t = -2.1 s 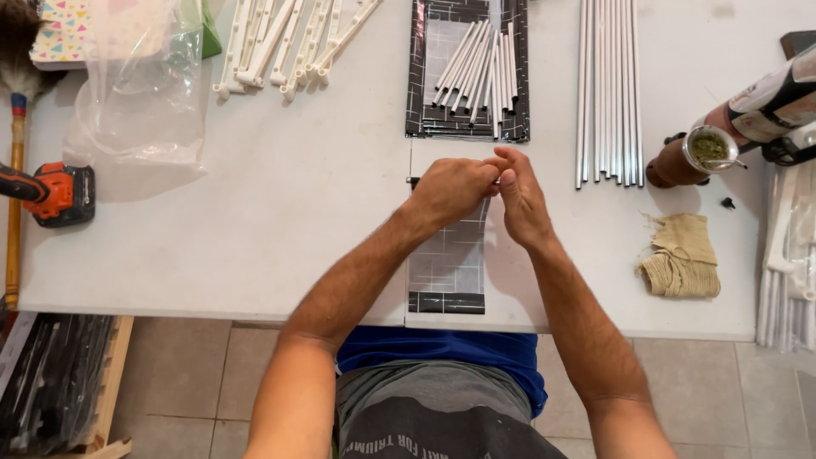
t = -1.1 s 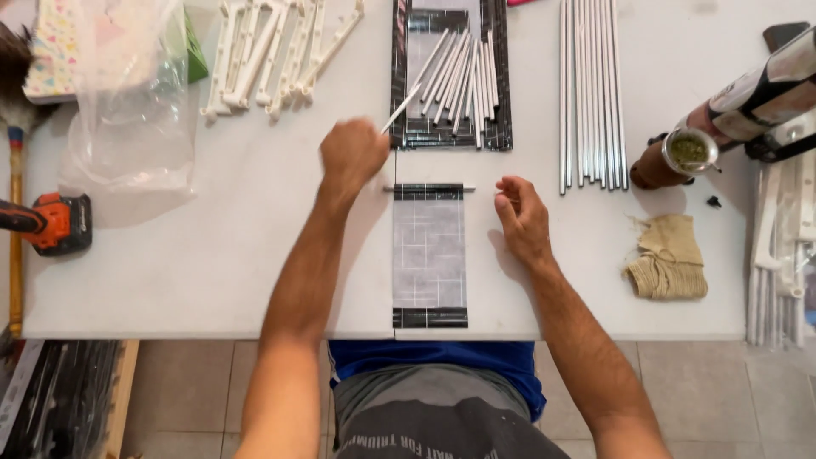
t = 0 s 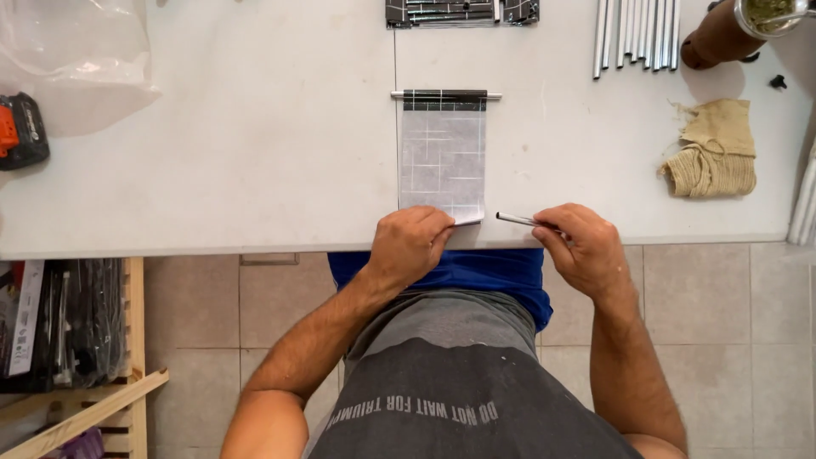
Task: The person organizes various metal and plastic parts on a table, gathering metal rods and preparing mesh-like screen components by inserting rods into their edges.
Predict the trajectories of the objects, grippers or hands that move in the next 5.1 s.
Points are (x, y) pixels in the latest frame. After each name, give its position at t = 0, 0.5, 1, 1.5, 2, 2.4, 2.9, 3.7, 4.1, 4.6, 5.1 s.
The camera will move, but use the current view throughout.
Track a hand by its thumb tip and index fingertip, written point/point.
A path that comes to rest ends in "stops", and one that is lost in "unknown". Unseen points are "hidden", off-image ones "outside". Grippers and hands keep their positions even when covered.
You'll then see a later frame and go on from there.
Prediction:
grey fabric panel with black hems: (442, 159) (446, 149) (446, 148) (446, 146) (445, 150) (448, 149) (451, 146) (444, 141) (451, 143) (459, 132) (469, 110)
short metal rod: (535, 224) (521, 232) (523, 232) (521, 235) (520, 230) (510, 218) (443, 222) (439, 219) (455, 217) (462, 211) (479, 187)
left hand: (452, 226)/(449, 225) (458, 221)/(463, 215) (456, 219)/(463, 216) (455, 219)/(462, 216) (462, 219)/(468, 216) (465, 220)/(465, 219) (480, 215)/(477, 216) (435, 233)/(413, 185) (446, 235)/(440, 190) (443, 228)/(437, 187) (457, 209)/(467, 173)
right hand: (531, 223)/(532, 214) (520, 233)/(519, 226) (523, 232)/(519, 226) (521, 234)/(518, 228) (520, 233)/(519, 224) (507, 222)/(509, 202) (523, 224)/(500, 159) (467, 223)/(477, 161) (472, 216)/(482, 160) (482, 219)/(505, 156) (480, 198)/(510, 139)

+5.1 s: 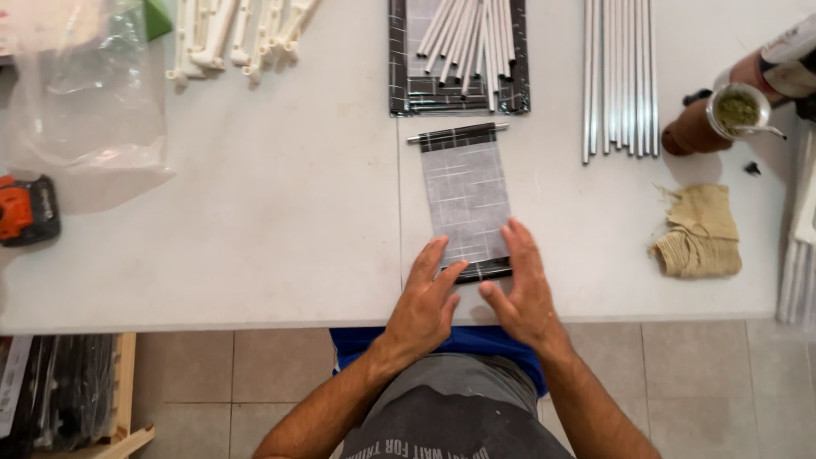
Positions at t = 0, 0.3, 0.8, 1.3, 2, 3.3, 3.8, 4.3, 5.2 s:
grey fabric panel with black hems: (467, 203) (471, 204) (471, 204) (471, 204) (435, 197) (258, 228) stops
grey fabric panel with black hems: hidden hidden hidden hidden hidden outside outside (419, 1) (415, 249)
short metal rod: (477, 274) (251, 293) stops
left hand: (457, 293)/(465, 260) (453, 289)/(449, 240) (406, 207)/(352, 149) (413, 218)/(375, 169) (476, 257)/(465, 210) (407, 33)/(407, 31) (406, 17)/(411, 20) (358, 1)/outside (397, 234)/(389, 205)
right hand: (479, 288)/(506, 229) (514, 265)/(548, 210) (524, 263)/(572, 214) (539, 257)/(582, 211) (504, 273)/(510, 252) (509, 265)/(514, 245) (511, 262)/(515, 244) (517, 257)/(521, 234) (526, 59)/(526, 56)

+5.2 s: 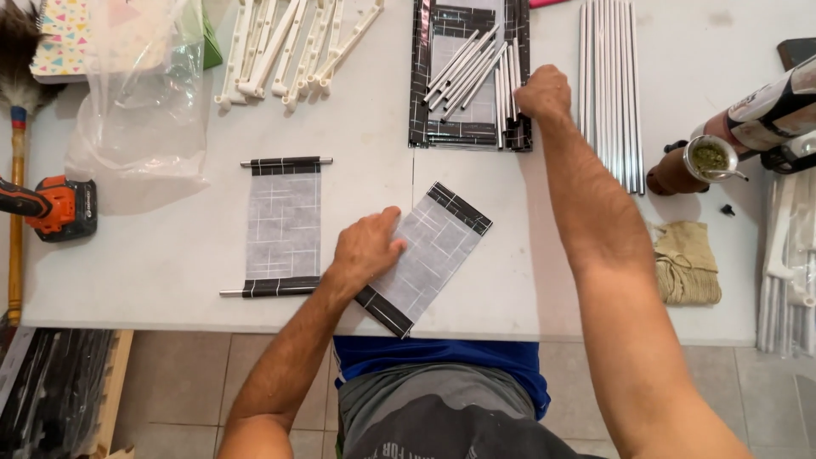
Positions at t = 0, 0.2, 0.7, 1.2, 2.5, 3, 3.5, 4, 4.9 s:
grey fabric panel with black hems: (422, 259) (425, 264) (418, 278) (467, 287) (507, 276) (508, 273) (510, 272) (501, 268) (463, 267)
short metal rod: (518, 70) (524, 81) (546, 125) (523, 234) (516, 224) (515, 218) (518, 217) (520, 214) (528, 211)
left hand: (406, 244)/(400, 218) (438, 227)/(438, 204) (444, 218)/(463, 211) (452, 228)/(465, 218) (464, 224)/(478, 219) (467, 226)/(485, 213) (469, 225)/(489, 211) (468, 223)/(489, 210) (488, 209)/(490, 202)
right hand: (524, 100)/(524, 98) (531, 105)/(526, 104) (563, 156)/(550, 143) (533, 247)/(526, 245) (527, 224)/(523, 216) (526, 218)/(520, 212) (530, 217)/(525, 211) (532, 215)/(526, 210) (596, 181)/(567, 172)

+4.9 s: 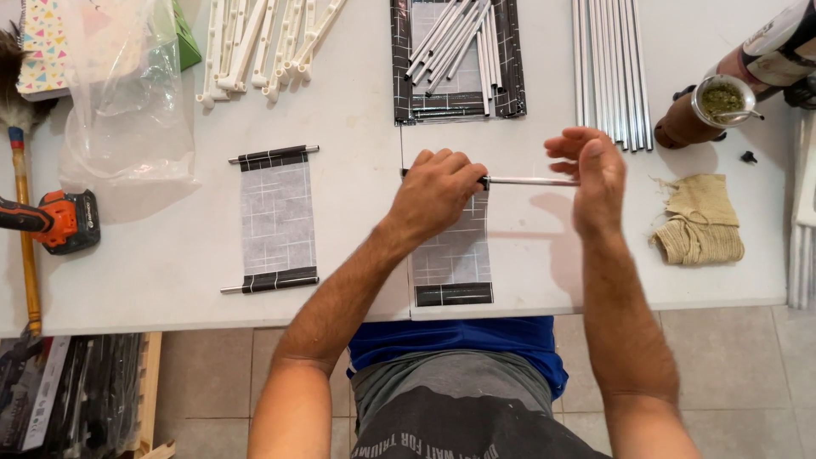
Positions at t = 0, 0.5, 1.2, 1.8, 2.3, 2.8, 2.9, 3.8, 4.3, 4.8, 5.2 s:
grey fabric panel with black hems: (451, 245) (445, 256) (440, 215) (440, 215) (438, 235) (448, 240) (446, 240) (444, 240) (453, 237) (451, 232) (441, 222)
short metal rod: (529, 181) (464, 190) (455, 171) stops
short metal rod: hidden (488, 56) (485, 62) (532, 177) (538, 264) (504, 329) (501, 331) (498, 319) (491, 315) (481, 301) (425, 289)
left hand: (481, 182)/(484, 175) (505, 189)/(504, 184) (495, 107)/(472, 118) (488, 232)/(481, 230) (446, 318)/(449, 299) (448, 302)/(457, 288) (447, 301)/(458, 287) (453, 303)/(460, 288) (463, 304)/(465, 290) (494, 302)/(486, 285) (486, 279)/(484, 263)
right hand: (592, 141)/(563, 134) (537, 141)/(499, 136) (528, 149)/(527, 141) (522, 167)/(508, 160) (534, 269)/(526, 261) (498, 330)/(490, 313) (496, 333)/(487, 316) (497, 322)/(489, 311) (484, 316)/(482, 297) (520, 284)/(514, 253) (488, 290)/(481, 236)

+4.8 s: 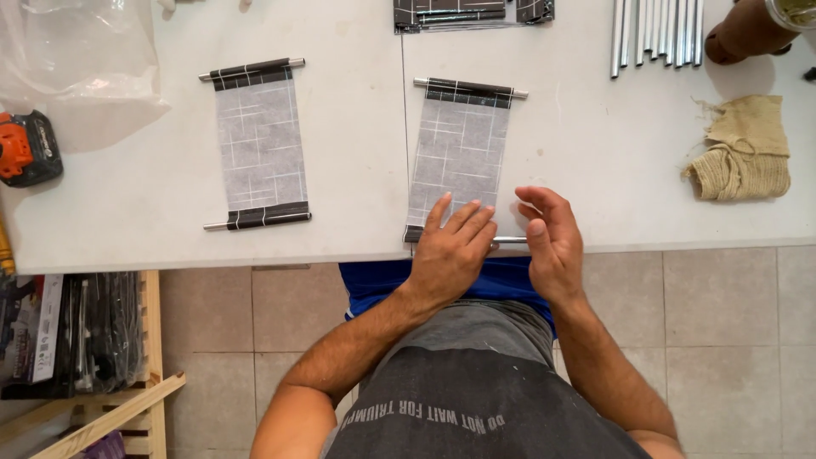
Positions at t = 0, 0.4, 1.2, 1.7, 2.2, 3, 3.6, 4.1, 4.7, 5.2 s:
grey fabric panel with black hems: (458, 161) (451, 148) (248, 158) (229, 141) (209, 146) stops
grey fabric panel with black hems: hidden hidden hidden hidden outside outside outside outside (470, 61) (465, 158)
short metal rod: (491, 238) (437, 223) (260, 236) (244, 213) (214, 213) stops
short metal rod: hidden hidden hidden hidden outside outside (559, 12) (527, 46) outside (528, 17)
left hand: (501, 241)/(493, 224) (494, 216)/(492, 199) (299, 220)/(290, 210) (284, 202)/(269, 182) (448, 52)/(449, 35) (520, 17)/(508, 29) (482, 14)/(479, 0) outside (471, 118)/(459, 125) (426, 87)/(426, 74)
right hand: (534, 221)/(528, 187) (499, 227)/(491, 167) (479, 201)/(468, 182) (477, 200)/(465, 185) (496, 64)/(509, 24) (538, 4)/(532, 3) (547, 0)/(534, 34) (511, 45)/(526, 11) (550, 29)/outside (528, 45)/(533, 7)

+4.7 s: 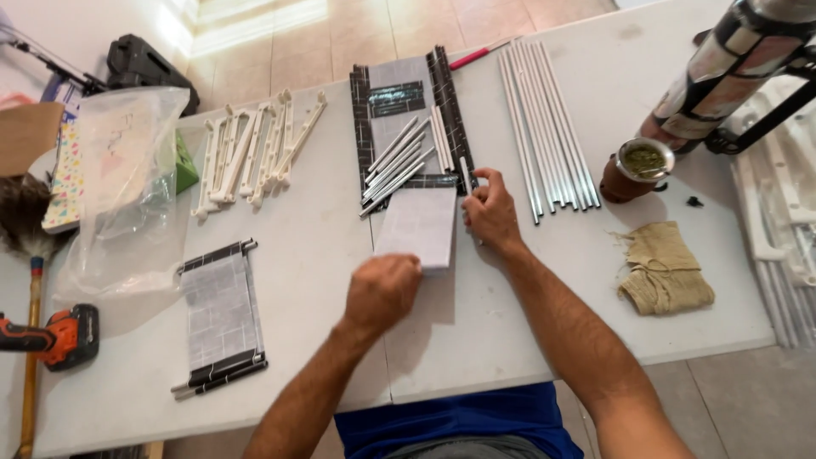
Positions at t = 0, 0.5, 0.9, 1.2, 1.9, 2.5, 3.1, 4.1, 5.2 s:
grey fabric panel with black hems: (418, 226) (431, 296) (424, 313) (429, 319) (414, 297) (407, 304) (400, 306) (406, 310) (380, 322)
short metal rod: (467, 182) (450, 195) (449, 187) (433, 208) (429, 222) (422, 225) (439, 221) (446, 229) (427, 240)
left hand: (421, 269)/(414, 274) (390, 246)/(390, 236) (416, 263)/(422, 235) (422, 258)/(417, 235) (391, 234)/(399, 230) (402, 247)/(402, 238) (405, 239)/(405, 239) (410, 242)/(407, 239) (416, 246)/(411, 239)
right hand: (469, 200)/(473, 175) (459, 210)/(458, 185) (456, 207)/(452, 190) (442, 214)/(439, 205) (431, 225)/(432, 225) (426, 230)/(420, 228) (429, 231)/(427, 226) (432, 237)/(431, 232) (427, 224)/(431, 233)

